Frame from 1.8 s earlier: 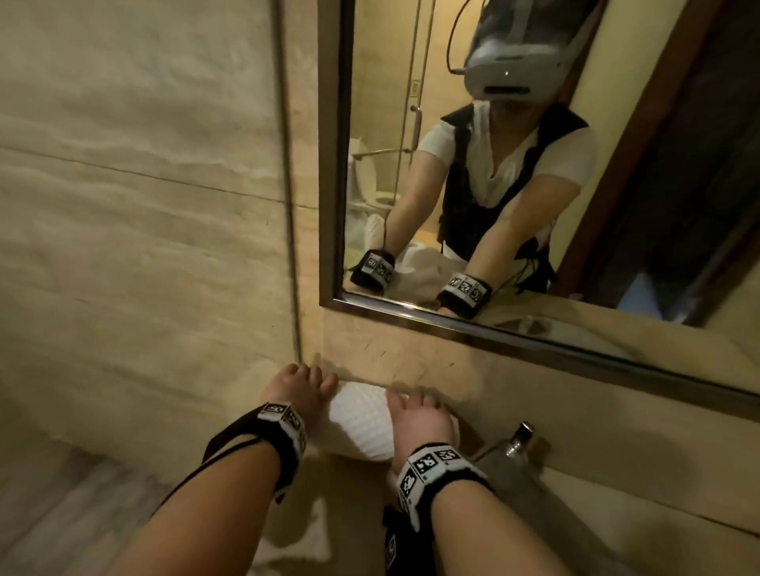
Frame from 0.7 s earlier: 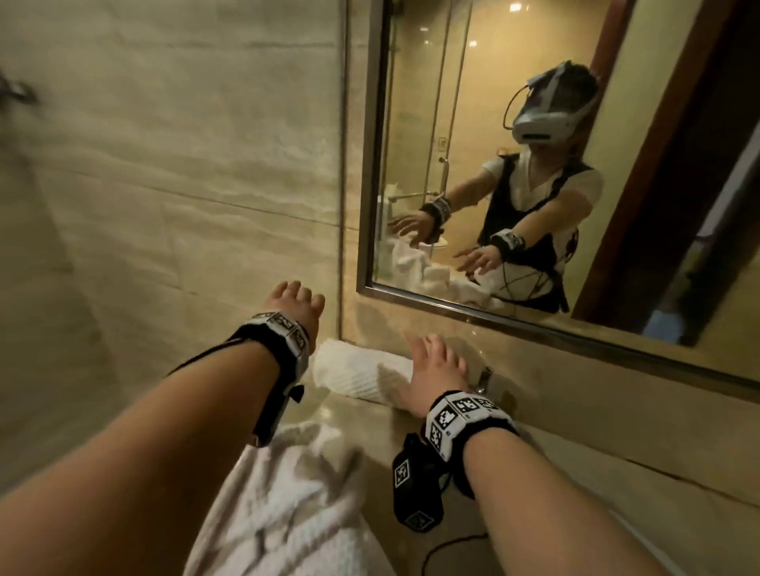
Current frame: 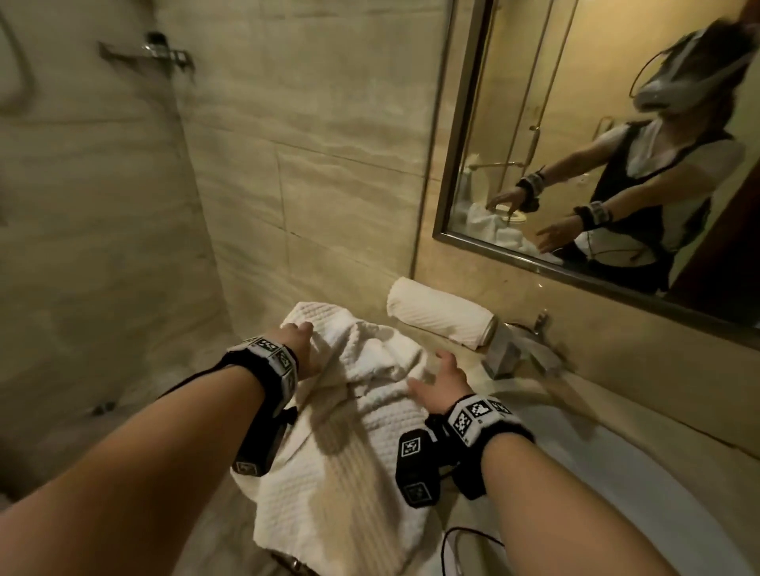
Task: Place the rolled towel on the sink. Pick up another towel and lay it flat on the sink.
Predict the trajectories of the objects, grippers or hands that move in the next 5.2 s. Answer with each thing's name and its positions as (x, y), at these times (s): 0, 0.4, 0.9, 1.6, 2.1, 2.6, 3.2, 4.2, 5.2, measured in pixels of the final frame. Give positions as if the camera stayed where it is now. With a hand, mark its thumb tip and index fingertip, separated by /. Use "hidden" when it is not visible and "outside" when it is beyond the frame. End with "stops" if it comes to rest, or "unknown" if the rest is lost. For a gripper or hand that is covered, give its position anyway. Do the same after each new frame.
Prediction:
white textured towel with embossed emblem: (350, 433) (356, 455) (376, 470) (394, 415) (420, 380) (566, 360) outside outside outside
left hand: (323, 358)/(306, 326) (347, 368)/(343, 351) (333, 372)/(337, 365) (341, 305)/(341, 287) (385, 267)/(387, 252) outside/(703, 187) unknown
right hand: (406, 379)/(436, 355) (379, 365)/(417, 349) (371, 381)/(398, 363) (387, 307)/(413, 291) (431, 275)/(440, 268) outside unknown

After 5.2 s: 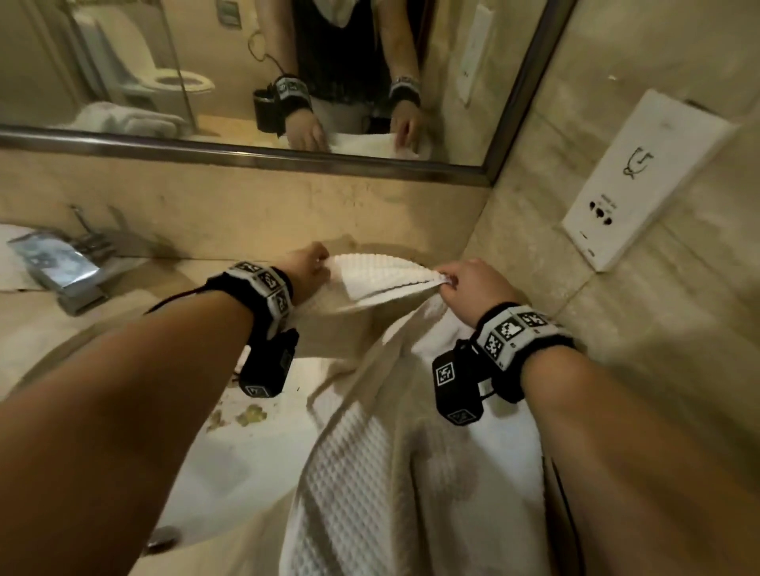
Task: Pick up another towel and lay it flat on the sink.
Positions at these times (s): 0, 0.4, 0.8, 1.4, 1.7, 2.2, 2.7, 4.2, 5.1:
white textured towel with embossed emblem: (410, 445) (402, 423) (383, 432) (395, 426) (397, 431) (403, 439) (385, 418) (406, 464) (391, 539)
left hand: (326, 266)/(321, 257) (322, 259)/(316, 246) (302, 293)/(269, 299) (350, 293)/(368, 260) (338, 293)/(355, 259) (335, 310)/(332, 280) (327, 274)/(333, 270) (261, 547)/(271, 529) outside
right hand: (441, 279)/(429, 270) (406, 290)/(418, 307) (391, 320)/(403, 303) (408, 333)/(415, 293) (408, 323)/(411, 307) (422, 360)/(426, 355) (419, 322)/(419, 317) (466, 565)/(474, 535) outside/(487, 571)

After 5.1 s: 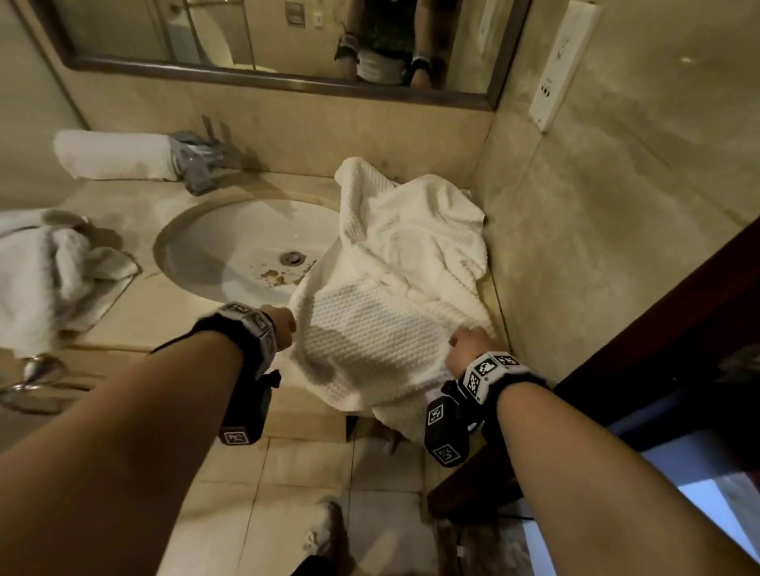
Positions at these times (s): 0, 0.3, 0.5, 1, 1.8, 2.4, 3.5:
white textured towel with embossed emblem: (392, 297) (399, 289) (396, 289) (387, 294) (377, 286) (378, 283) (381, 281)
left hand: (288, 335)/(289, 324) (311, 329)/(305, 303) (295, 333)/(290, 310) (272, 334)/(263, 331) (345, 188)/(342, 175) (361, 194)/(354, 190) (377, 212)/(369, 190)
right hand: (457, 348)/(457, 340) (475, 330)/(489, 307) (474, 335)/(494, 318) (455, 331)/(481, 315) (452, 205)/(457, 195) (441, 217)/(453, 205) (422, 211)/(430, 202)

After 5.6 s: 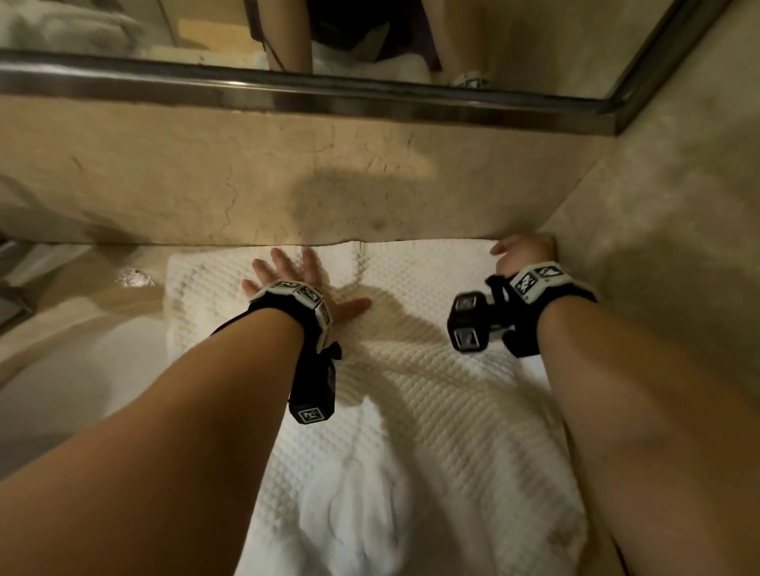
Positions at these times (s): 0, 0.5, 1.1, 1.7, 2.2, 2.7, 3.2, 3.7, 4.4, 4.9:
white textured towel with embossed emblem: (368, 475) (368, 485) (380, 517) outside outside outside outside outside outside outside
left hand: (371, 298)/(302, 248) (374, 296)/(304, 245) (373, 352)/(329, 289) outside outside outside outside outside outside outside
right hand: (498, 262)/(495, 253) (409, 322)/(420, 282) (426, 374)/(447, 334) outside outside outside outside outside outside outside

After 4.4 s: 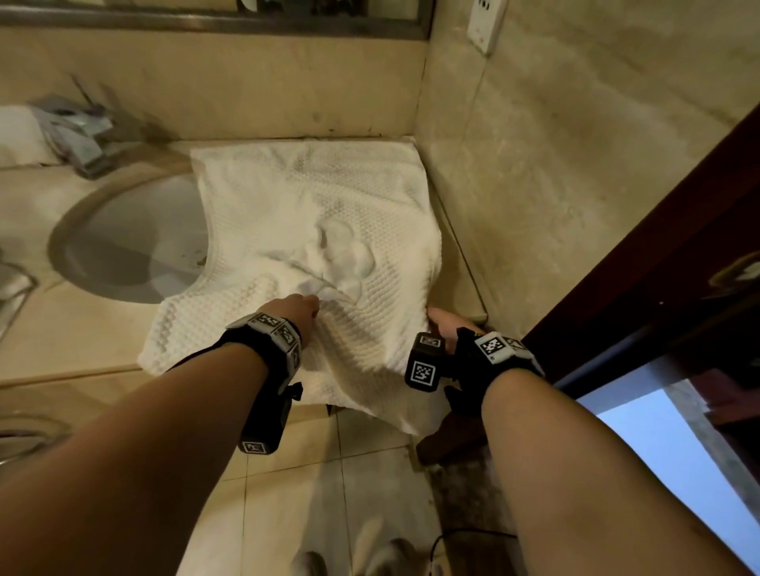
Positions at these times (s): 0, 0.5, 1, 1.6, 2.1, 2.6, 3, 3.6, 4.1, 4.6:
white textured towel with embossed emblem: (327, 271) (329, 269) (307, 272) (318, 269) (314, 275) (314, 272) (324, 273) (336, 262) (330, 240) (336, 242)
left hand: (305, 317)/(310, 309) (314, 334)/(314, 295) (239, 338)/(227, 301) (144, 379)/(126, 377) (160, 413)/(146, 441) (171, 367)/(168, 376) (289, 309)/(277, 277) (338, 216)/(331, 193) (345, 174)/(348, 159) (352, 170)/(354, 155)
right hand: (415, 311)/(412, 320) (415, 295)/(428, 259) (326, 292)/(343, 260) (272, 305)/(272, 269) (205, 341)/(216, 299) (259, 310)/(272, 266) (368, 283)/(389, 254) (350, 200)/(364, 185) (362, 163)/(379, 153) (371, 154)/(386, 145)

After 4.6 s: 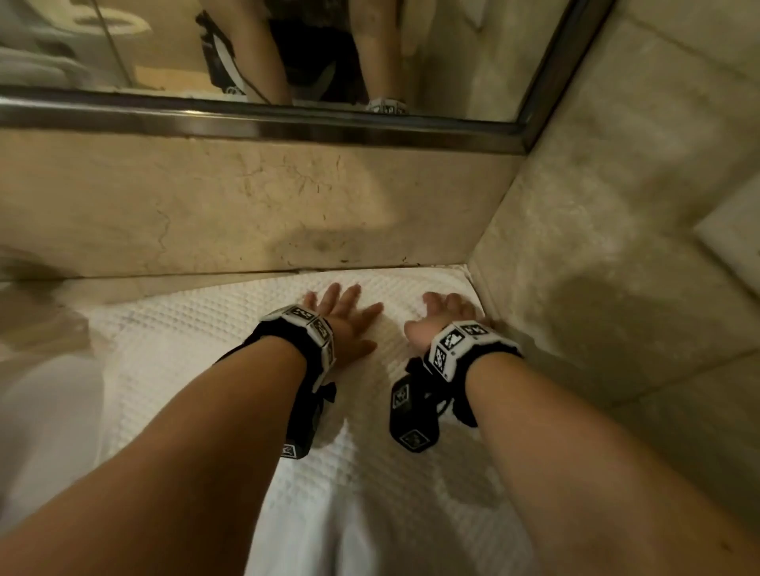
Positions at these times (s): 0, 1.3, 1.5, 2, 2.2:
white textured towel with embossed emblem: (344, 487) (310, 504) (314, 495) (315, 514) (324, 521)
left hand: (375, 343)/(378, 303) (164, 291)/(120, 268) (214, 295)/(145, 283) (226, 293)/(161, 285) (227, 292)/(183, 287)
right hand: (407, 316)/(427, 289) (375, 296)/(400, 274) (379, 300)/(423, 274) (408, 309)/(446, 282) (417, 385)/(444, 338)

